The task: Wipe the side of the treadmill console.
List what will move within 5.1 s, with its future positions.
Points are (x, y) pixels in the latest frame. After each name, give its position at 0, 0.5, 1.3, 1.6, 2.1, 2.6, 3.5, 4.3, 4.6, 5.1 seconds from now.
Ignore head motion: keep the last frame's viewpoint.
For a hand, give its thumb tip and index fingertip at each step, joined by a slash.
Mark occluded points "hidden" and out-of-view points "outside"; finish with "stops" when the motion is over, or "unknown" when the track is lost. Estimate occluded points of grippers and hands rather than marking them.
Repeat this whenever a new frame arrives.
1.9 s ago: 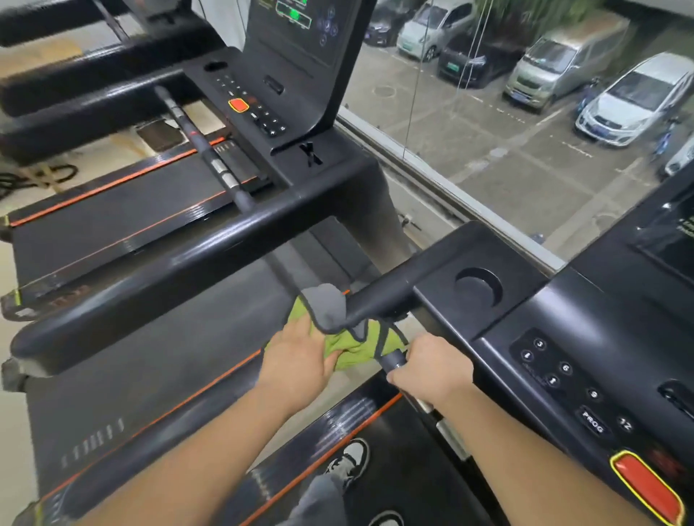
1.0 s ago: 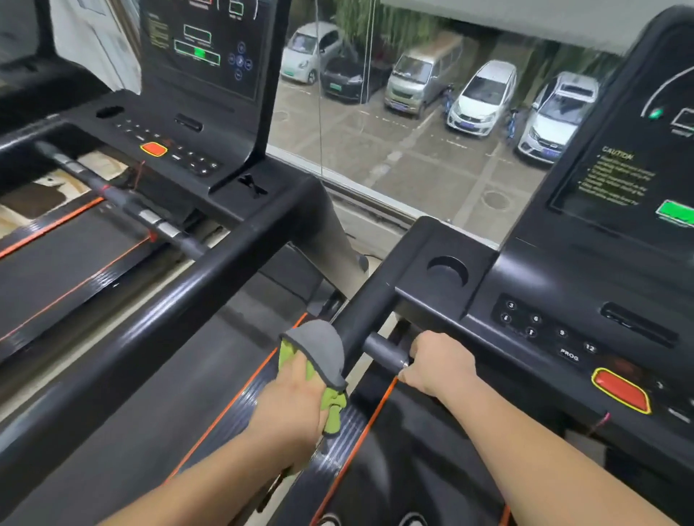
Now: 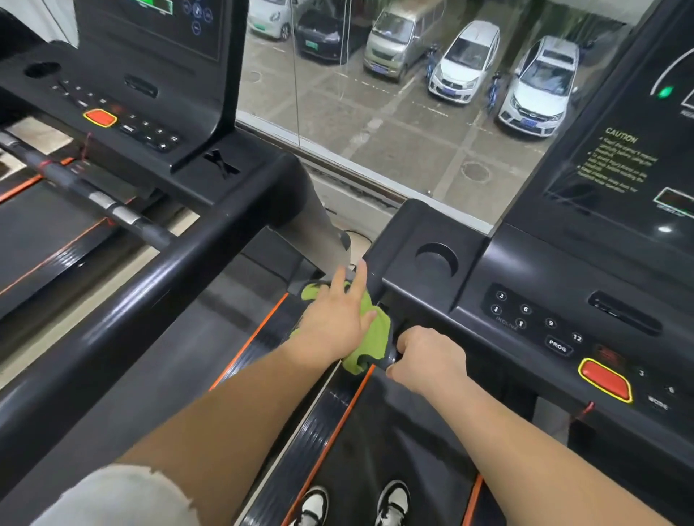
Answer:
green and gray cleaning cloth: (358, 330) (347, 334) (341, 327) (378, 359) (380, 344) (283, 365) (260, 414) (203, 496) (245, 451) (196, 488)
left hand: (374, 305)/(358, 257) (358, 315)/(330, 274) (363, 395)/(394, 344) (378, 377)/(411, 346) (377, 385)/(410, 346) (327, 408)/(325, 345) (291, 475)/(295, 410) outside/(238, 501) (263, 465)/(263, 409) outside/(229, 497)
right hand: (398, 365)/(404, 357) (396, 365)/(399, 358) (427, 396)/(435, 366) (454, 403)/(461, 397) (450, 400)/(456, 386) (377, 358)/(390, 353) (378, 356)/(387, 352) (303, 447)/(319, 484) (300, 496)/outside (203, 519)/(250, 458)

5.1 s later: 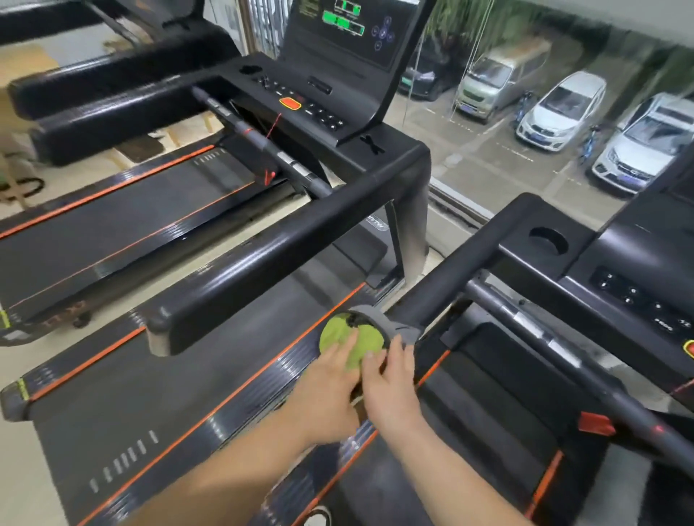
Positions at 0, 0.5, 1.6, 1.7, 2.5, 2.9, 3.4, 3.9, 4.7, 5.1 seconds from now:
green and gray cleaning cloth: (361, 336) (394, 315) (269, 433) (288, 408) (283, 434) (345, 369) (424, 294) (381, 336) (297, 428) (392, 418)
left hand: (363, 398)/(383, 348) (296, 382)/(316, 354) (205, 449)/(208, 412) (205, 452)/(209, 416) (236, 405)/(239, 381) (313, 349)/(316, 334) (347, 332)/(350, 312) (295, 387)/(304, 365) (257, 397)/(268, 377) (377, 382)/(371, 407)
right hand: (369, 352)/(394, 333) (392, 294)/(442, 287) (265, 393)/(284, 382) (291, 366)/(311, 358) (285, 465)/(286, 411) (335, 365)/(377, 368) (445, 275)/(457, 300) (384, 320)/(413, 341) (297, 428)/(275, 434) (408, 378)/(383, 388)

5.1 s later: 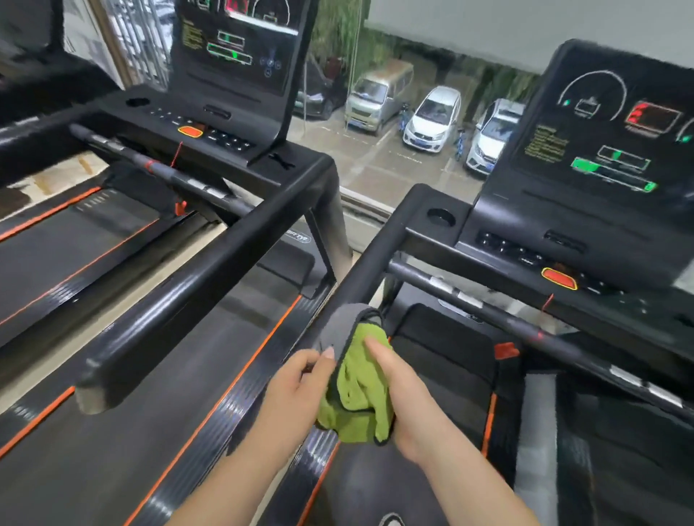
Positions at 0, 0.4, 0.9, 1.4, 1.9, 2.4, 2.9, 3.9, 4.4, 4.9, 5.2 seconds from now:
green and gray cleaning cloth: (354, 374) (468, 349) (421, 231) (455, 281) (433, 262) (425, 262) (442, 266) (497, 318) (518, 307) (526, 306) (507, 334)
left hand: (335, 348)/(334, 373) (483, 319)/(472, 332) (425, 236)/(419, 233) (461, 299)/(458, 288) (426, 277)/(422, 271) (411, 275)/(413, 264) (432, 282)/(431, 270) (481, 339)/(486, 314) (514, 314)/(514, 308) (521, 310)/(520, 305) (486, 339)/(503, 323)
right hand: (359, 336)/(340, 355) (495, 287)/(455, 318) (487, 301)/(492, 286) (500, 322)/(512, 318) (500, 321)/(507, 312) (501, 321)/(509, 316) (519, 327)/(521, 303) (550, 340)/(548, 327) (549, 339)/(549, 330) (547, 340)/(548, 328) (552, 343)/(554, 334)

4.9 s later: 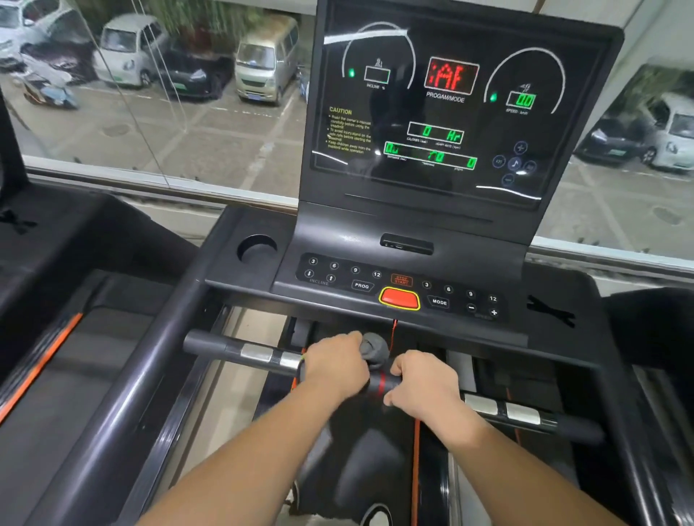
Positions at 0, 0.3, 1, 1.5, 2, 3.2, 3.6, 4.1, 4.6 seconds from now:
green and gray cleaning cloth: (363, 350) (332, 410) (233, 372) (223, 375) (178, 325) (341, 356) (367, 405) (444, 383) (431, 373)
left hand: (357, 359)/(356, 349) (307, 428)/(327, 394) (227, 363)/(228, 357) (223, 372)/(227, 364) (183, 336)/(181, 334) (353, 363)/(344, 358) (349, 448)/(360, 420) (452, 422)/(439, 379) (458, 373)/(439, 375)
right hand: (388, 393)/(391, 371) (392, 398)/(397, 380) (291, 373)/(303, 358) (289, 372)/(299, 357) (313, 377)/(321, 353) (414, 397)/(402, 363) (454, 410)/(447, 368) (477, 414)/(474, 386) (478, 408)/(473, 389)

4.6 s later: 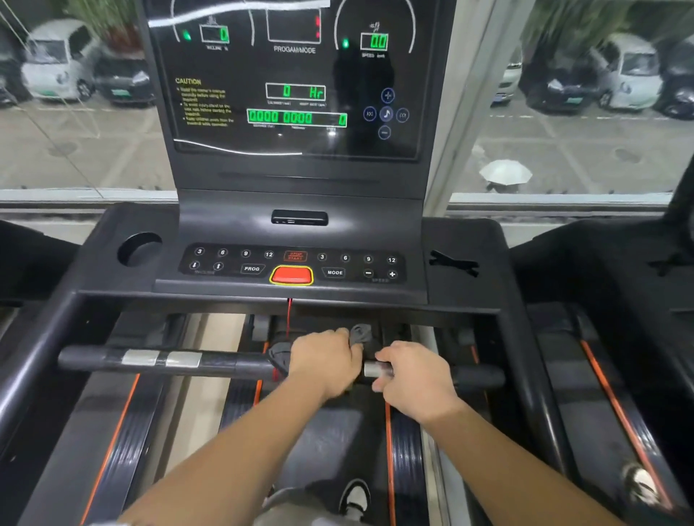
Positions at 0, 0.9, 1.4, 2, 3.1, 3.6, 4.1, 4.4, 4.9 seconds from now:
green and gray cleaning cloth: (331, 347) (337, 358) (336, 345) (336, 352) (336, 374) (327, 397) (391, 364) (394, 371) (417, 363)
left hand: (356, 342)/(343, 347) (335, 406)/(341, 368) (346, 373)/(341, 353) (348, 341)/(340, 343) (334, 396)/(333, 373) (309, 388)/(319, 371) (397, 409)/(393, 362) (408, 333)/(393, 336) (400, 408)/(411, 369)
right hand: (375, 374)/(374, 355) (382, 371)/(378, 366) (379, 373)/(378, 363) (375, 374)/(371, 353) (371, 376)/(364, 365) (369, 377)/(365, 354) (447, 385)/(441, 352) (450, 383)/(441, 352) (453, 379)/(454, 376)

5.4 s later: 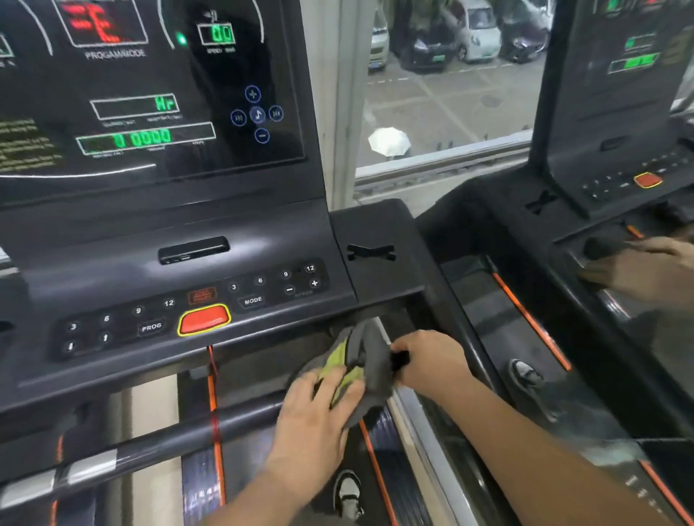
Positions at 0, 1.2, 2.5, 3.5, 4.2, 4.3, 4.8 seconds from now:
green and gray cleaning cloth: (352, 367) (404, 354) (408, 370) (409, 331) (394, 411) (391, 404) (433, 398)
left hand: (343, 431)/(355, 380) (414, 336)/(400, 329) (424, 324)/(408, 333) (419, 355)/(417, 327) (367, 403)/(371, 395) (380, 408)/(369, 390) (427, 404)/(428, 378)
right hand: (394, 376)/(388, 353) (460, 337)/(473, 332) (454, 333)/(471, 324) (454, 337)/(470, 335) (427, 352)/(417, 336) (426, 351)/(416, 337) (452, 346)/(423, 335)

